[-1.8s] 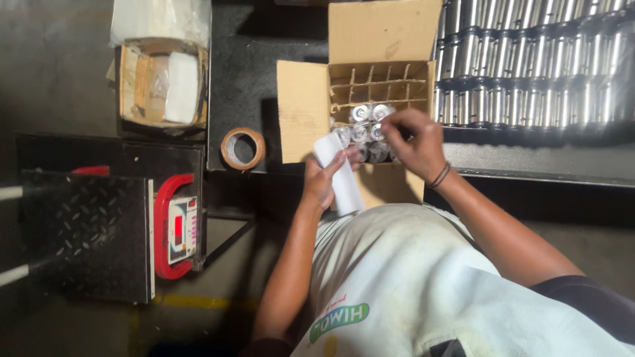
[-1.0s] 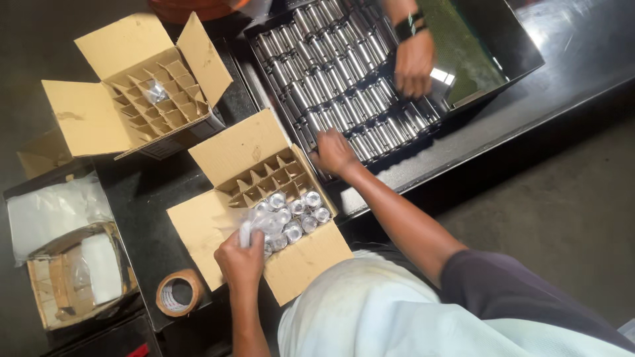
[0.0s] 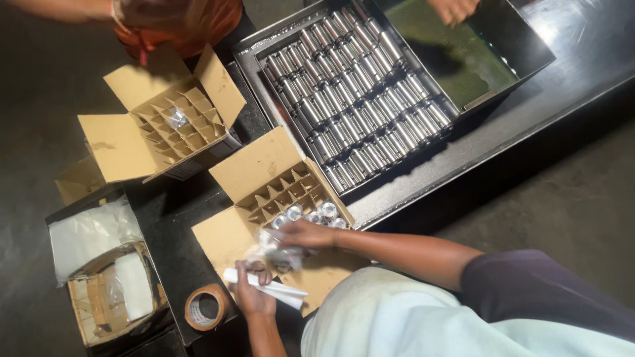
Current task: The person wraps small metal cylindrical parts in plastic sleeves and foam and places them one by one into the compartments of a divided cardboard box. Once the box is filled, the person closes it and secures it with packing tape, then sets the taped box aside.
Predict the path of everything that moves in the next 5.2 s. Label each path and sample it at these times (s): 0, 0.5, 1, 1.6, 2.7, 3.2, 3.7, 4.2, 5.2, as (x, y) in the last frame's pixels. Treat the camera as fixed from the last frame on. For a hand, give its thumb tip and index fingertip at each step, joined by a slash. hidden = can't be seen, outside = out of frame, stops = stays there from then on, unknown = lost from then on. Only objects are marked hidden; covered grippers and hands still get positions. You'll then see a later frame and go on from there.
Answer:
stack of white plastic sleeves: (268, 287) (284, 293) (281, 281) (272, 256) (312, 231) (300, 278) (305, 265) (290, 227) (330, 229)
shiny metal cylinder: (281, 241) (259, 229) (262, 230) stops
shiny metal cylinder: hidden hidden hidden hidden (333, 217) (285, 204) (282, 198) (271, 206) (271, 206)
clear plastic sleeve: (278, 248) (262, 232) hidden hidden hidden hidden hidden hidden hidden
clear plastic sleeve: hidden hidden (295, 244) (291, 239) (307, 211) (276, 197) (288, 193) hidden hidden
clear plastic sleeve: hidden hidden hidden hidden hidden hidden hidden (308, 227) (292, 221)
left hand: (238, 262)/(248, 264) (267, 278)/(272, 268) (273, 246)/(278, 237) (281, 244)/(278, 253) (321, 225)/(316, 218) (275, 249)/(284, 254) (297, 245)/(297, 239) (297, 226)/(291, 226) (319, 225)/(318, 218)
right hand: (281, 243)/(275, 240) (268, 232)/(258, 226) (297, 226)/(299, 222) (342, 209)/(346, 188) (358, 218)/(351, 208) (297, 206)/(294, 191) (283, 205)/(284, 189) (320, 219)/(316, 197) (336, 223)/(326, 206)

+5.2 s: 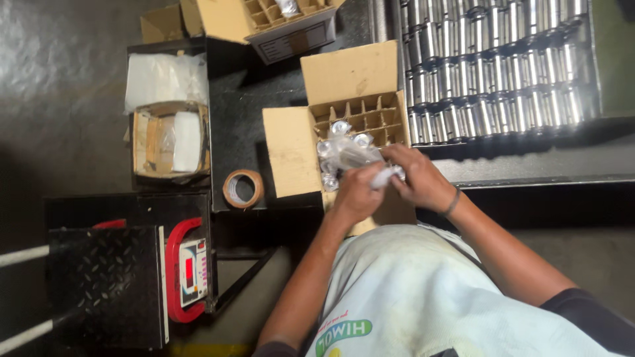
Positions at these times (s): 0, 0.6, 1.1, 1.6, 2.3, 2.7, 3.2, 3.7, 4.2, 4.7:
stack of white plastic sleeves: (384, 178) (328, 208) (348, 198) (343, 170) (354, 168) (332, 199) (330, 202) (346, 162) (338, 167) (363, 179)
shiny metal cylinder: (367, 157) (326, 123) (320, 131) stops
shiny metal cylinder: hidden hidden hidden hidden (396, 166) (369, 170) (316, 115) stops
shiny metal cylinder: hidden hidden hidden hidden hidden hidden hidden hidden (480, 122) (379, 161)
clear plastic sleeve: (351, 153) (328, 123) hidden hidden hidden hidden hidden hidden hidden hidden
clear plastic sleeve: hidden hidden (346, 164) (361, 167) (370, 148) (359, 171) (323, 114) hidden hidden hidden
clear plastic sleeve: hidden hidden hidden hidden hidden hidden hidden (365, 174) (366, 157) (347, 156)
left hand: (376, 169)/(377, 162) (316, 181)/(322, 179) (335, 169)/(338, 159) (355, 175)/(349, 176) (368, 167)/(362, 162) (318, 164)/(325, 170) (332, 176)/(333, 170) (359, 163)/(359, 169) (352, 161)/(342, 171) (368, 178)/(369, 177)
right hand: (392, 175)/(390, 154) (332, 135)/(332, 120) (355, 155)/(356, 155) (392, 177)/(400, 147) (413, 176)/(412, 175) (370, 173)/(365, 151) (343, 136)/(343, 113) (376, 167)/(384, 148) (470, 133)/(486, 134) (376, 165)/(370, 149)

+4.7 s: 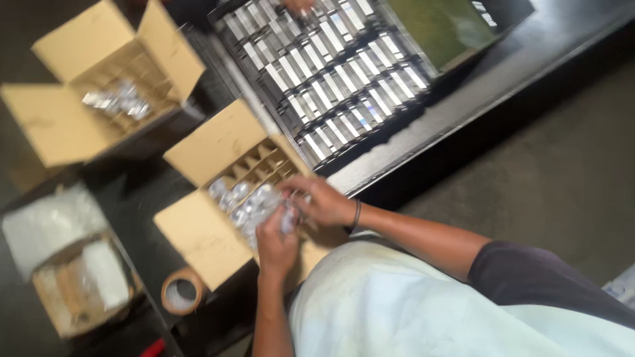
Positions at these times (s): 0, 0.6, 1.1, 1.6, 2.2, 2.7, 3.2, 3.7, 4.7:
stack of white plastic sleeves: (288, 218) (264, 258) (276, 215) hidden hidden hidden hidden hidden hidden
thick stack of white plastic sleeves: (106, 273) (106, 273) (106, 273) (106, 273) (106, 273) (106, 273) (106, 273) (106, 273) (119, 250)
shiny metal cylinder: (291, 196) (243, 166) (227, 172) stops
shiny metal cylinder: hidden hidden hidden hidden (273, 194) (292, 213) (247, 156) (240, 161) (240, 161)
clear plastic sleeve: (262, 206) (236, 169) hidden hidden hidden hidden hidden hidden hidden
clear plastic sleeve: hidden hidden (274, 210) (263, 205) (254, 191) (283, 212) (252, 152) hidden hidden
left hand: (291, 215)/(293, 213) (241, 233)/(250, 238) (255, 209)/(261, 203) (251, 222)/(249, 233) (260, 207)/(266, 209) (239, 215)/(251, 218) (261, 234)/(272, 239) (146, 265)/(149, 263) (142, 254)/(121, 256)
right hand: (291, 201)/(281, 188) (254, 179)/(235, 154) (272, 206)/(278, 205) (291, 168)/(292, 138) (296, 179)/(302, 194) (291, 209)/(284, 203) (243, 158)/(254, 136) (283, 172)/(279, 151) (304, 188)/(304, 178)

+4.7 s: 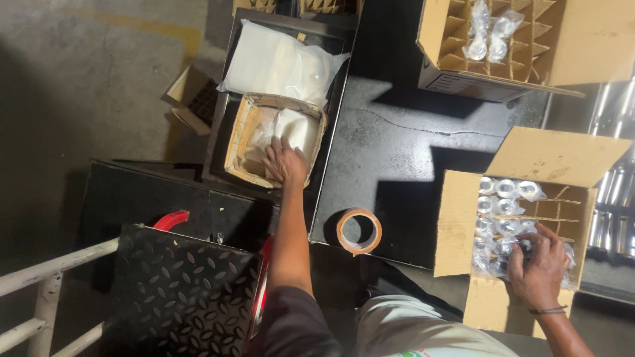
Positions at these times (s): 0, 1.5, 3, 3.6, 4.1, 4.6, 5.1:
thick stack of white plastic sleeves: (294, 134) (466, 231) (549, 303) (569, 276) (560, 289) (577, 272) (610, 302)
left hand: (297, 149)/(282, 136) (457, 233)/(435, 217) (497, 277)/(501, 267) (527, 269)/(540, 228) (460, 254)/(482, 247) (515, 214)/(520, 198) (598, 308)/(607, 303)
right hand: (515, 247)/(525, 239) (490, 239)/(483, 229) (559, 292)/(546, 280) (557, 290)/(575, 262) (609, 327)/(620, 308) (587, 316)/(603, 321) (532, 309)/(514, 304)

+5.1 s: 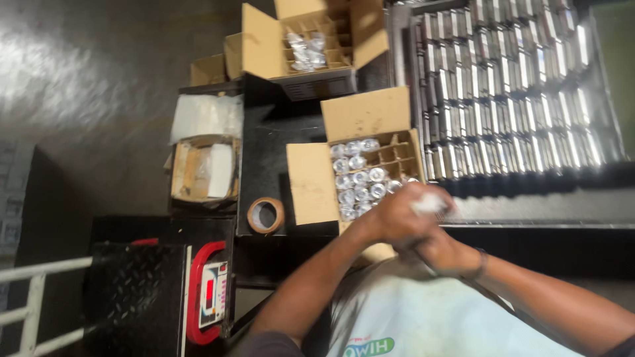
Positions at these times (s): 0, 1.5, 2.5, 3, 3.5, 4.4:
thick stack of white plastic sleeves: (429, 205) (355, 206) (362, 181) (343, 222) (351, 227) (354, 193)
shiny metal cylinder: hidden hidden (429, 184) (416, 224) (376, 157) (371, 159)
clear plastic sleeve: hidden (401, 177) (387, 177) (406, 223) (378, 157) hidden
left hand: (430, 216)/(441, 211) (361, 177)/(367, 186) (377, 180)/(366, 181) (354, 192)/(354, 199) (350, 205)/(355, 199) (376, 182)/(373, 177)
right hand: (411, 242)/(397, 242) (424, 169)/(422, 176) (443, 185)/(426, 192) (416, 233)/(407, 215) (388, 153)/(387, 146) (395, 189)/(399, 177)

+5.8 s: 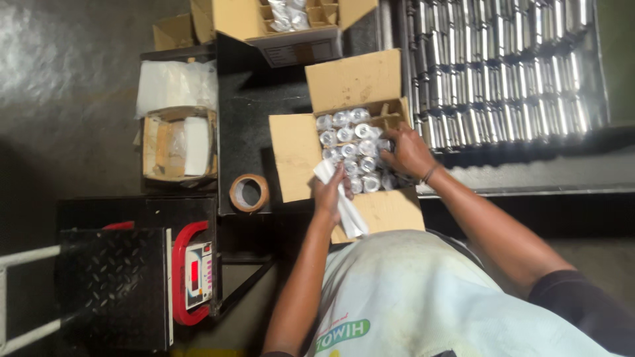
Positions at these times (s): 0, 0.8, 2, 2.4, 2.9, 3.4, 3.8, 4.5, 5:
thick stack of white plastic sleeves: (340, 198) (360, 171) (340, 155) (347, 184) (344, 197) (346, 186) (358, 166) (380, 176) (350, 192)
shiny metal cylinder: hidden hidden (409, 124) (377, 170) (376, 125) hidden hidden (378, 128) (378, 128)
shiny metal cylinder: hidden hidden hidden hidden hidden hidden hidden (391, 154) (377, 185)
clear plastic sleeve: hidden hidden (360, 143) (373, 172) (376, 125) hidden hidden hidden hidden
clear plastic sleeve: hidden hidden hidden hidden hidden (379, 156) (385, 165) (365, 142) (377, 189)
left hand: (343, 167)/(345, 172) (352, 147)/(363, 141) (356, 148)/(347, 151) (353, 151)/(358, 153) (351, 174)/(350, 171) (347, 159)/(354, 156) (375, 172)/(366, 168) (380, 177)/(380, 164) (353, 160)/(355, 162)
right hand: (384, 150)/(387, 132) (388, 142)/(389, 142) (421, 122)/(416, 133) (381, 167)/(376, 161) (379, 124)/(392, 111) (379, 146)/(379, 153) (396, 173)/(402, 144) (413, 159)/(407, 175) (376, 183)/(366, 170)

